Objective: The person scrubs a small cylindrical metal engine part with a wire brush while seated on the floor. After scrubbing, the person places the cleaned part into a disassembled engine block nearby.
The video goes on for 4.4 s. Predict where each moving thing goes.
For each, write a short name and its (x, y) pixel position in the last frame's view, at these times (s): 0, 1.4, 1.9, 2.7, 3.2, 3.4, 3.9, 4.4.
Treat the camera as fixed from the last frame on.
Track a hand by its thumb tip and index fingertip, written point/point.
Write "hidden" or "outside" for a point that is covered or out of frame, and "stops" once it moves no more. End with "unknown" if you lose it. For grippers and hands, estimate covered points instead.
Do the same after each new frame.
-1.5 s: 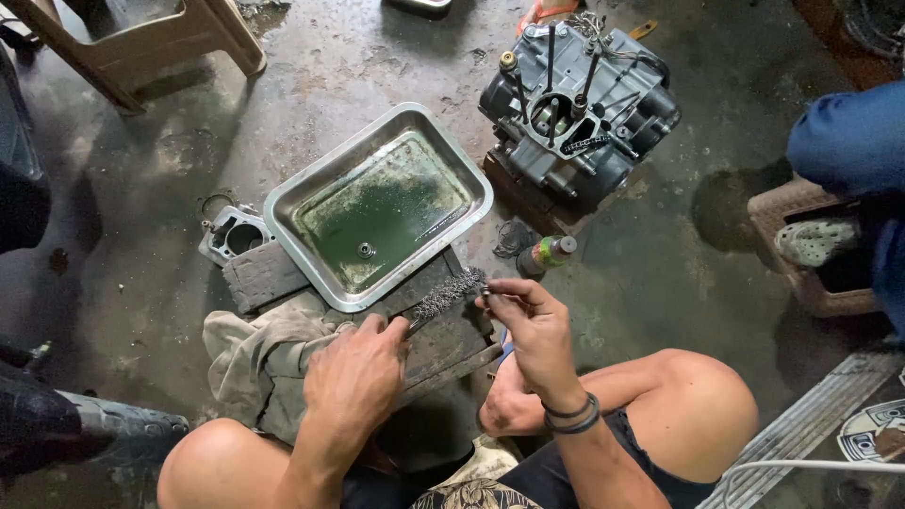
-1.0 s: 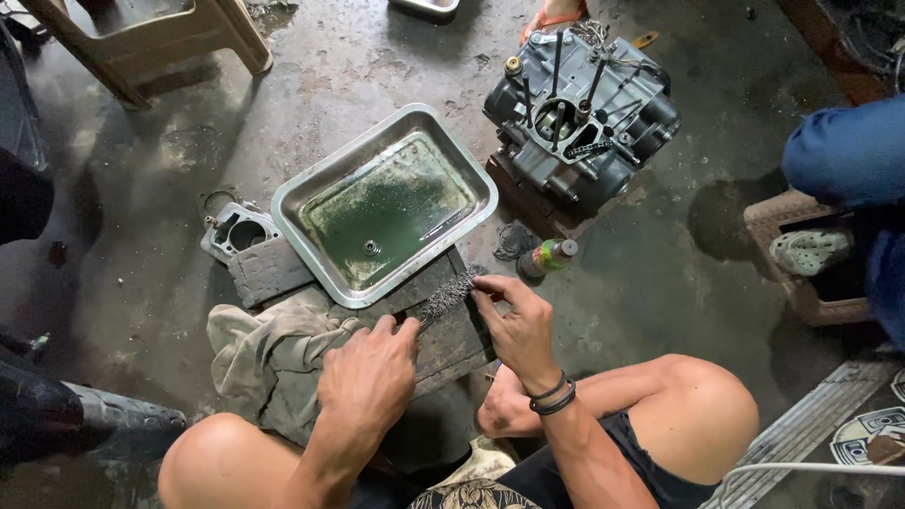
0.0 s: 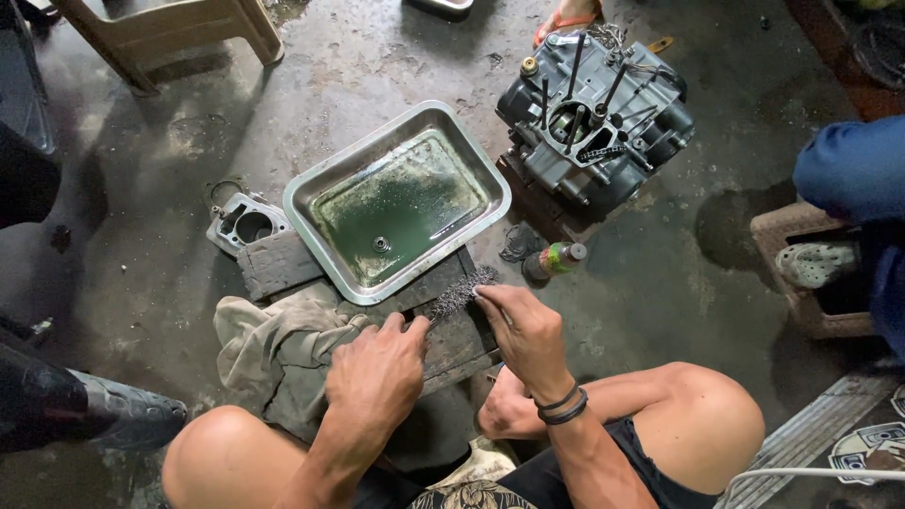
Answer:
small cylindrical metal part: (477, 291) (466, 291) (465, 291) (464, 294) (481, 282) (482, 285) (503, 305) (481, 294)
right hand: (479, 303)/(478, 289) (468, 303)/(473, 289) (470, 300)/(472, 288) (463, 306)/(468, 292) (482, 285)/(484, 283) (486, 291)/(485, 290) (513, 308)/(516, 307) (489, 296)/(480, 286)

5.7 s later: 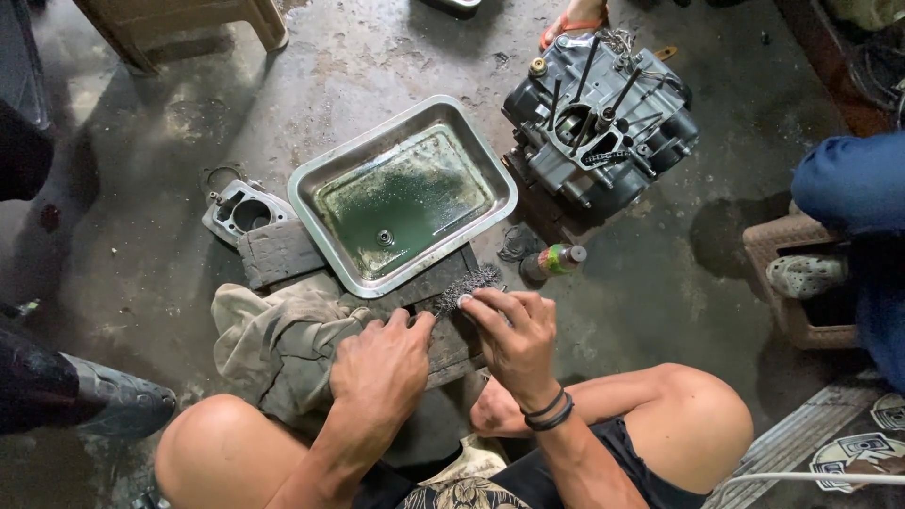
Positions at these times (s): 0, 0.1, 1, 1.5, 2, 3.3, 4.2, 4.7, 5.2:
small cylindrical metal part: (464, 300) (466, 297) (492, 271) (479, 281) (464, 296) hidden hidden hidden (562, 317)
left hand: (415, 337)/(420, 334) (417, 334)/(419, 335) (418, 331)/(416, 338) (421, 333)/(417, 340) (418, 333)/(419, 335) (435, 337)/(415, 333) (423, 356)/(415, 343) (426, 355)/(416, 346) (431, 350)/(416, 349)
right hand: (470, 312)/(465, 300) (474, 309)/(466, 297) (501, 276)/(495, 268) (489, 290)/(484, 277) (470, 314)/(464, 297) (559, 275)/(556, 274) (441, 436)/(444, 434) (486, 342)/(500, 340) (560, 326)/(566, 315)

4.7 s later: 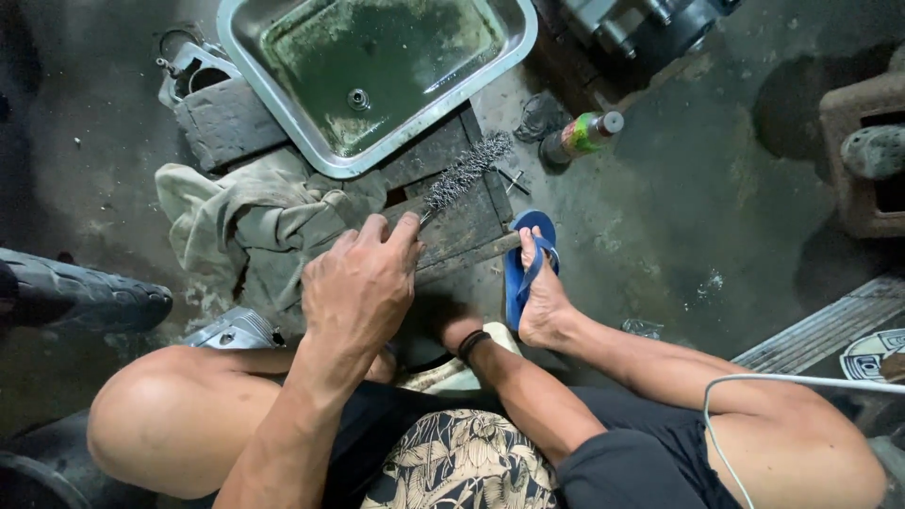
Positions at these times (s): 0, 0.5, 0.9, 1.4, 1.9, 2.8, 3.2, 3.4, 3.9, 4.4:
wire brush with red handle: (450, 187) (458, 184) (459, 192) (461, 170) (472, 183) (456, 216) (458, 213) (458, 212) (446, 211) (440, 214)
small cylindrical metal part: hidden (590, 196) (621, 234) (554, 138) (562, 147) (584, 256) (597, 265) (595, 265) (562, 258) (462, 286)
left hand: (422, 242)/(410, 233) (429, 237)/(411, 236) (429, 247)/(414, 242) (431, 234)/(417, 222) (448, 250)/(437, 226) (430, 284)/(417, 258) (435, 280)/(422, 252) (435, 278)/(421, 251) (430, 271)/(410, 248) (453, 308)/(456, 278)
right hand: (497, 230)/(515, 230) (588, 208)/(596, 194) (610, 268)/(660, 201) (560, 147)/(557, 117) (574, 143)/(569, 127) (591, 259)/(585, 236) (607, 274)/(586, 222) (595, 262)/(587, 243) (558, 256)/(553, 245) (461, 275)/(455, 270)

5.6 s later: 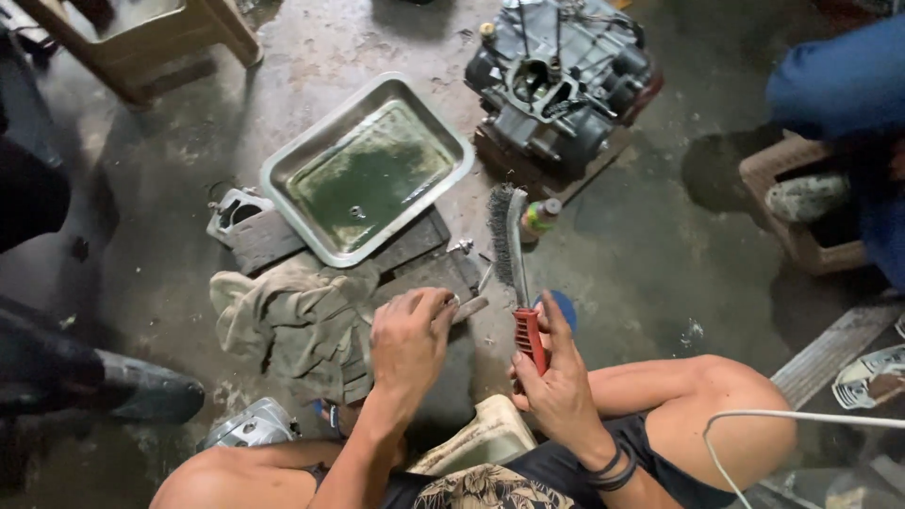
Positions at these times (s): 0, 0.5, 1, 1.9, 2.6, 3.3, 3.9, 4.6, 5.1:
wire brush with red handle: (515, 269) (528, 297) (517, 282) (493, 252) (486, 252) (492, 258) (491, 263) (484, 254) (489, 264)
small cylindrical metal part: (454, 300) (476, 274) (474, 271) stops
left hand: (449, 309)/(448, 300) (477, 281)/(472, 272) (467, 277)/(472, 273) (468, 274)/(470, 271) (467, 276)/(470, 273) (467, 278)/(468, 274) (466, 276)/(466, 273) stops
right hand: (519, 351)/(533, 293) (552, 356)/(547, 326) (550, 356)/(539, 328) (520, 319)/(512, 291) (511, 317)/(505, 287) (515, 329)/(509, 298) stops

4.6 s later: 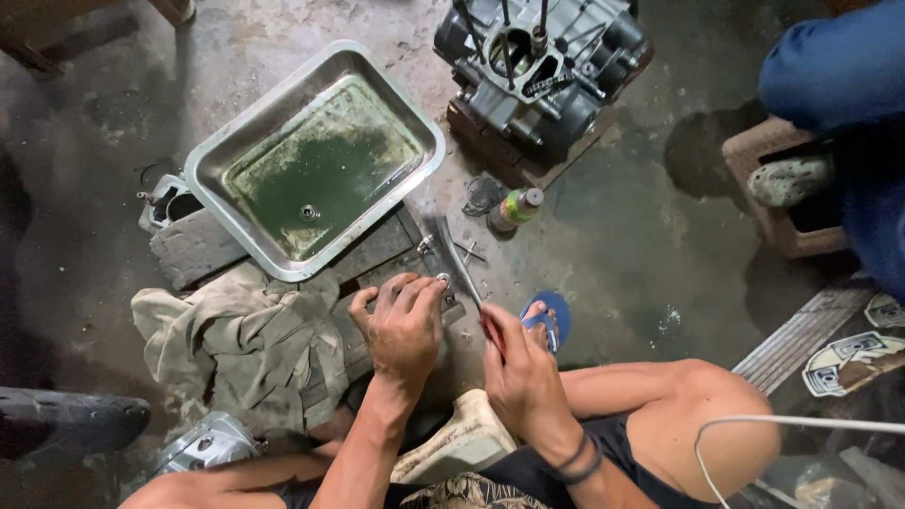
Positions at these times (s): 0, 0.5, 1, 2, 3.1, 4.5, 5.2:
right hand: (494, 348)/(485, 310) (495, 351)/(488, 315) (493, 342)/(489, 313) (488, 334)/(484, 304) (482, 337)/(480, 305) (479, 339)/(478, 302) (485, 327)/(487, 285)

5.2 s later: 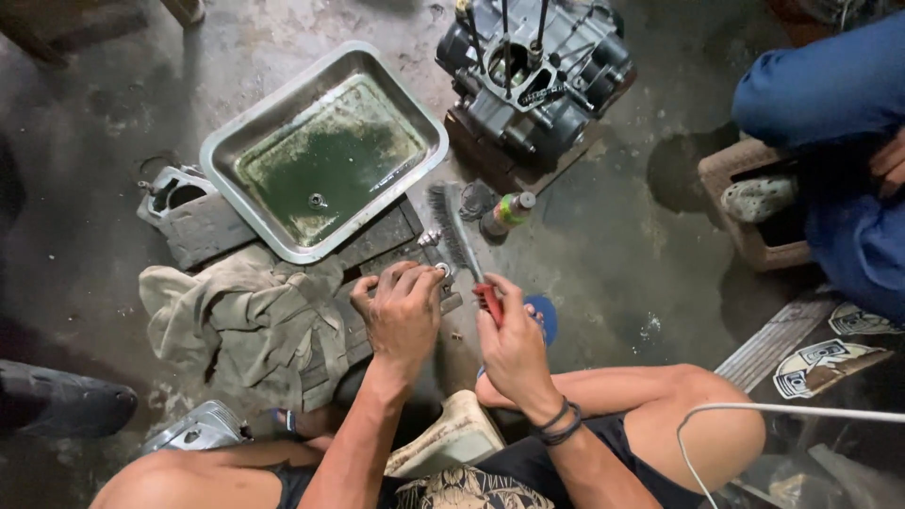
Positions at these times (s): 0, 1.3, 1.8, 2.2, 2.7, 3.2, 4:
wire brush with red handle: (464, 250) (490, 321) (484, 311) (465, 272) (472, 292) (462, 264) (465, 281)
left hand: (435, 280)/(440, 279) (445, 287)/(445, 280) (464, 309)/(443, 278) (451, 298)/(444, 276) (456, 302)/(445, 277) stops
right hand: (483, 317)/(485, 277) (517, 374)/(507, 334) (515, 361)/(502, 324) (493, 330)/(483, 289) (497, 343)/(488, 302) (487, 321)/(479, 280) (497, 338)/(486, 296)

